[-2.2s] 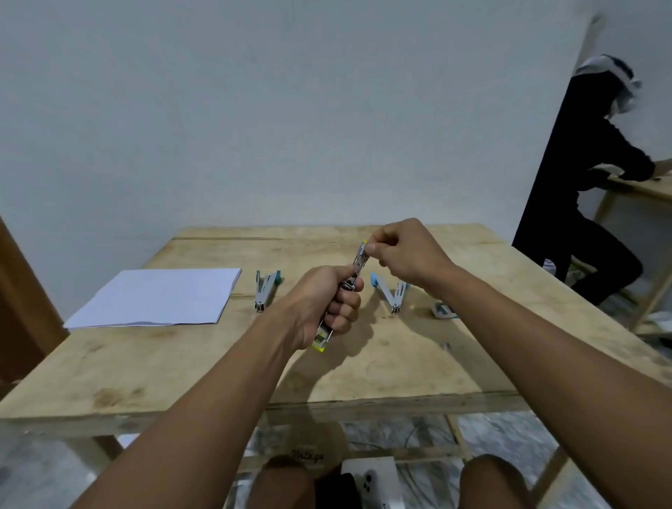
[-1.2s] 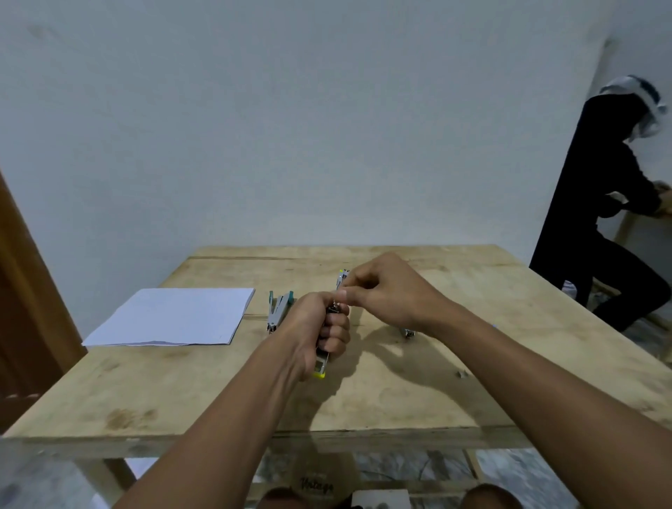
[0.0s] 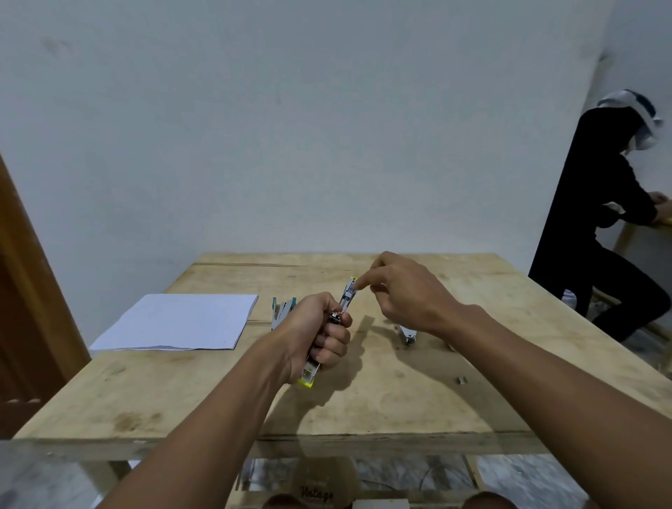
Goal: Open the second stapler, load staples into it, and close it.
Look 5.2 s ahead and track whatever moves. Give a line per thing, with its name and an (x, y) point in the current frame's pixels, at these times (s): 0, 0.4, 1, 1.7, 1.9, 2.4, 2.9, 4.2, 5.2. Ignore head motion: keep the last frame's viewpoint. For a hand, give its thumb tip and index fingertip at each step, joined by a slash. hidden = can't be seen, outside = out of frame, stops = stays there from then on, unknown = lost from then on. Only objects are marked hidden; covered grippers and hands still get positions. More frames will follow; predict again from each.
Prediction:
yellow-tipped metal stapler: (332, 323) (329, 314) (318, 337) (343, 361) (347, 360) (350, 364) (365, 370) (343, 361) (343, 361)
small green and blue staple box: (487, 341) (487, 341) (487, 341) (487, 341) (487, 341) hidden hidden (471, 340) (468, 341)
left hand: (340, 318)/(340, 319) (337, 303)/(335, 322) (340, 321)/(327, 335) (342, 354)/(348, 352) (341, 351)/(350, 346) (347, 353)/(351, 338) (366, 338)/(375, 313) (459, 336)/(454, 333) (461, 343)/(454, 334)
right hand: (377, 285)/(350, 285) (371, 289)/(360, 300) (359, 316)/(354, 294) (374, 356)/(369, 355) (373, 360)/(370, 353) (429, 360)/(425, 369) (441, 352)/(435, 351) (475, 346)/(468, 332) (477, 348)/(468, 333)

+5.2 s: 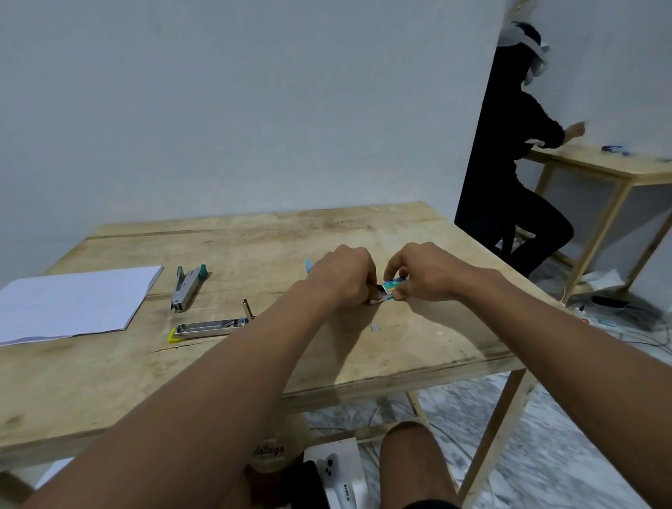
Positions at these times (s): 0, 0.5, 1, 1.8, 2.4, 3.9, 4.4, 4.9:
yellow-tipped metal stapler: (233, 326) (233, 326) (233, 326) (233, 326) (233, 326) (252, 326) (250, 320) (257, 319)
strip of staples: hidden hidden hidden (361, 273) (294, 289) (274, 311) (268, 312) hidden
left hand: (378, 291)/(373, 283) (383, 295)/(366, 286) (378, 290)/(379, 285) (344, 270)/(354, 273) (282, 280)/(283, 282) (263, 320)/(257, 307) stops
right hand: (393, 294)/(385, 280) (393, 295)/(386, 281) (394, 295)/(386, 280) (383, 274)/(379, 262) (302, 290)/(303, 294) (282, 310)/(280, 311) (283, 306)/(264, 310) (292, 304)/(271, 303)

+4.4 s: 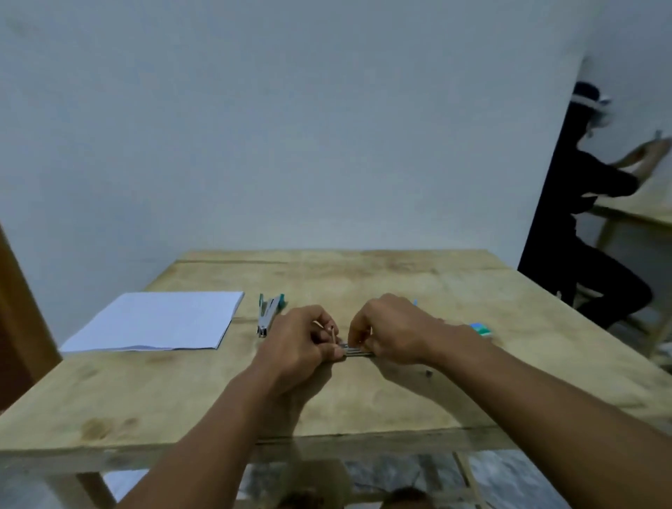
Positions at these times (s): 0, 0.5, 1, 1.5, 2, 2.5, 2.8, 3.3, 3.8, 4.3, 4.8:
yellow-tipped metal stapler: (344, 351) (351, 350) (352, 351) (353, 351) (354, 348) (354, 355) (352, 354) (328, 352) (358, 343) (371, 345) (374, 346)
left hand: (341, 351)/(336, 337) (345, 351)/(337, 338) (345, 353)/(335, 337) (346, 350)/(327, 317) (347, 348)/(326, 318) (347, 352)/(328, 325) (346, 351)/(330, 330) (307, 348)/(303, 338) (357, 338)/(361, 325) (359, 342)/(362, 330) (363, 344)/(362, 334)
right hand: (366, 341)/(346, 343) (375, 339)/(354, 336) (382, 342)/(369, 340) (343, 324)/(340, 320) (342, 322)/(337, 316) (361, 337)/(357, 339) (358, 340)/(353, 340) (379, 348)/(366, 340) (381, 351)/(380, 312) stops

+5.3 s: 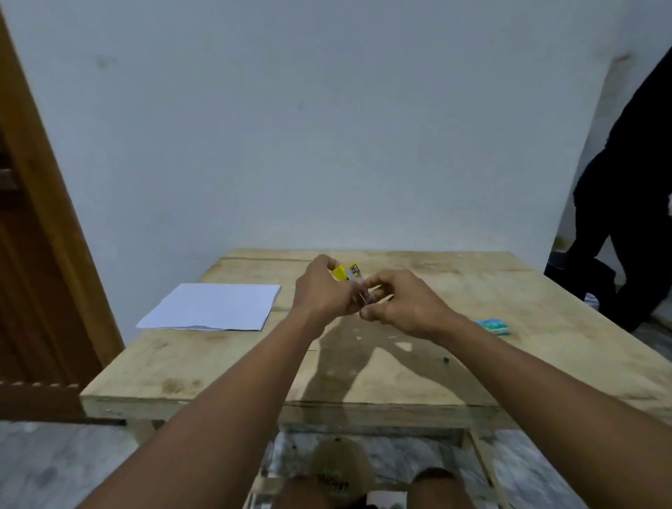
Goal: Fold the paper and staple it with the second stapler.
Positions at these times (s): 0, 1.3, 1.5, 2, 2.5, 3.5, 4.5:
yellow-tipped metal stapler: (354, 285) (251, 291) (256, 269) (317, 209) (372, 222) (360, 229) (343, 247)
white paper: (214, 306) (218, 307) (217, 301) (243, 217) (305, 215) (273, 222) (263, 196)
left hand: (366, 284)/(345, 272) (186, 299)/(168, 293) (179, 274)/(170, 267) (207, 220)/(207, 223) (259, 237)/(276, 219) (266, 226)/(230, 201) (290, 231)/(283, 237)
right hand: (363, 315)/(357, 295) (253, 299)/(255, 298) (257, 276)/(258, 279) (279, 213)/(291, 216) (342, 220)/(352, 219) (318, 233)/(323, 236) (325, 251)/(318, 248)

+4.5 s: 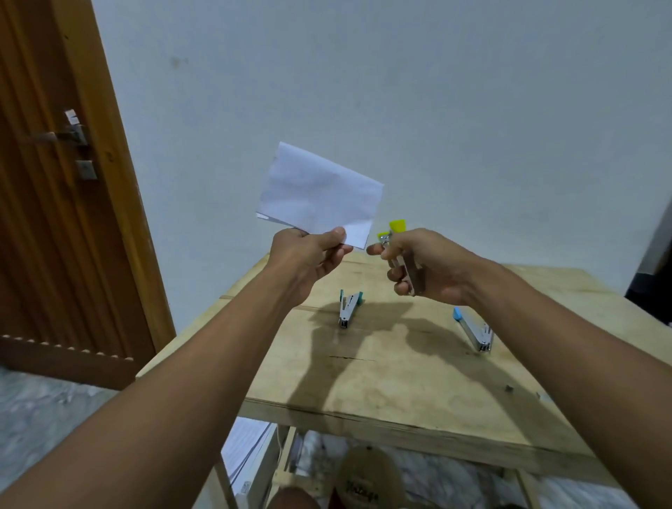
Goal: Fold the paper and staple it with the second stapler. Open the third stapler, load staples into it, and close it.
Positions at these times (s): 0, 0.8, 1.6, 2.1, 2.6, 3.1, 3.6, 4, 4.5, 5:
yellow-tipped metal stapler: (400, 255) (389, 265) (383, 271) (379, 257) (298, 290) (287, 295) (384, 279) (403, 298) (394, 309) (396, 306)
white paper: (322, 196) (339, 206) (343, 211) (308, 222) (269, 292) (270, 294) (265, 293) stops
left hand: (345, 234)/(337, 239) (358, 251)/(353, 248) (341, 241)/(336, 247) (309, 253)/(308, 255) (252, 304)/(220, 281) (255, 305)/(249, 302) (370, 302)/(358, 284) (407, 314)/(397, 298) (402, 317)/(387, 334) (451, 313)/(435, 299)
right hand: (380, 258)/(372, 253) (366, 230)/(364, 255) (359, 244)/(364, 258) (340, 263)/(357, 262) (298, 304)/(306, 301) (296, 309)/(302, 303) (368, 265)/(378, 265) (403, 287)/(407, 292) (393, 303)/(406, 307) (485, 292)/(479, 292)

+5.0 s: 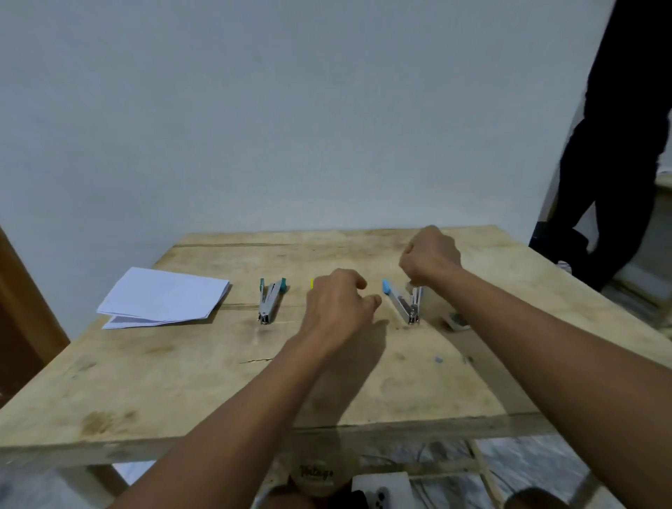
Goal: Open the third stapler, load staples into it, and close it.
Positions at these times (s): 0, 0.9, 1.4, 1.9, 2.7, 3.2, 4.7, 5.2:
blue-tipped metal stapler: (406, 304) (400, 279) (384, 304) (378, 314) (356, 327) (342, 321) (345, 325) (346, 308)
left hand: (378, 291)/(362, 276) (383, 269)/(383, 276) (392, 283)/(413, 304) (385, 292)/(408, 311) (354, 298)/(363, 315) (343, 289)/(348, 313) (351, 287)/(357, 320) (352, 284)/(366, 325)
right hand: (411, 262)/(405, 262) (438, 249)/(430, 245) (414, 261)/(414, 252) (394, 260)/(392, 263) (367, 273)/(355, 282) (382, 259)/(357, 254) (407, 274)/(359, 279) (415, 258)/(396, 265)

